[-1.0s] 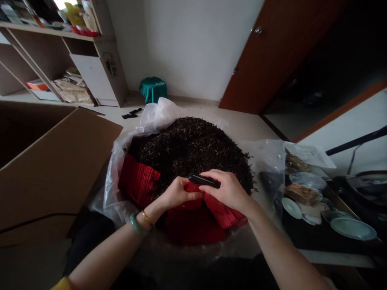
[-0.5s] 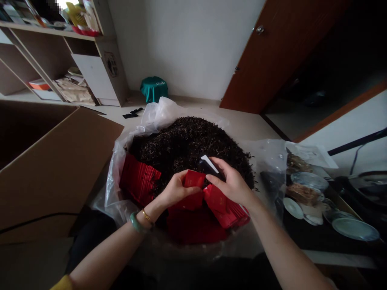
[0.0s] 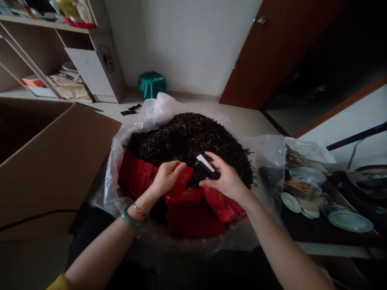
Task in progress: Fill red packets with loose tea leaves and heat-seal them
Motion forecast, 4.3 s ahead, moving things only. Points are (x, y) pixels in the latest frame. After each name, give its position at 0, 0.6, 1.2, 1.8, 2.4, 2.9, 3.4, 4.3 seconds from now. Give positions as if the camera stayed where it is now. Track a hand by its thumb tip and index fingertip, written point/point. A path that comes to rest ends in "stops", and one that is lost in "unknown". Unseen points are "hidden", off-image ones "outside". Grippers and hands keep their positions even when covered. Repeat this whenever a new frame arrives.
black and white handheld heat sealer: (206, 167) (209, 168) (225, 155) (223, 167) (221, 175) (217, 179) (218, 175) (211, 174)
red foil tea packet: (180, 181) (191, 190) (179, 167) hidden hidden hidden hidden hidden
red foil tea packet: (214, 197) (214, 197) (214, 197) (214, 197) (214, 197) (214, 197) (216, 198) (194, 187)
left hand: (189, 163)/(186, 172) (193, 168)/(187, 185) (188, 166)/(185, 159) unknown
right hand: (198, 182)/(204, 152) (202, 177)/(200, 160) (213, 163)/(218, 159) unknown

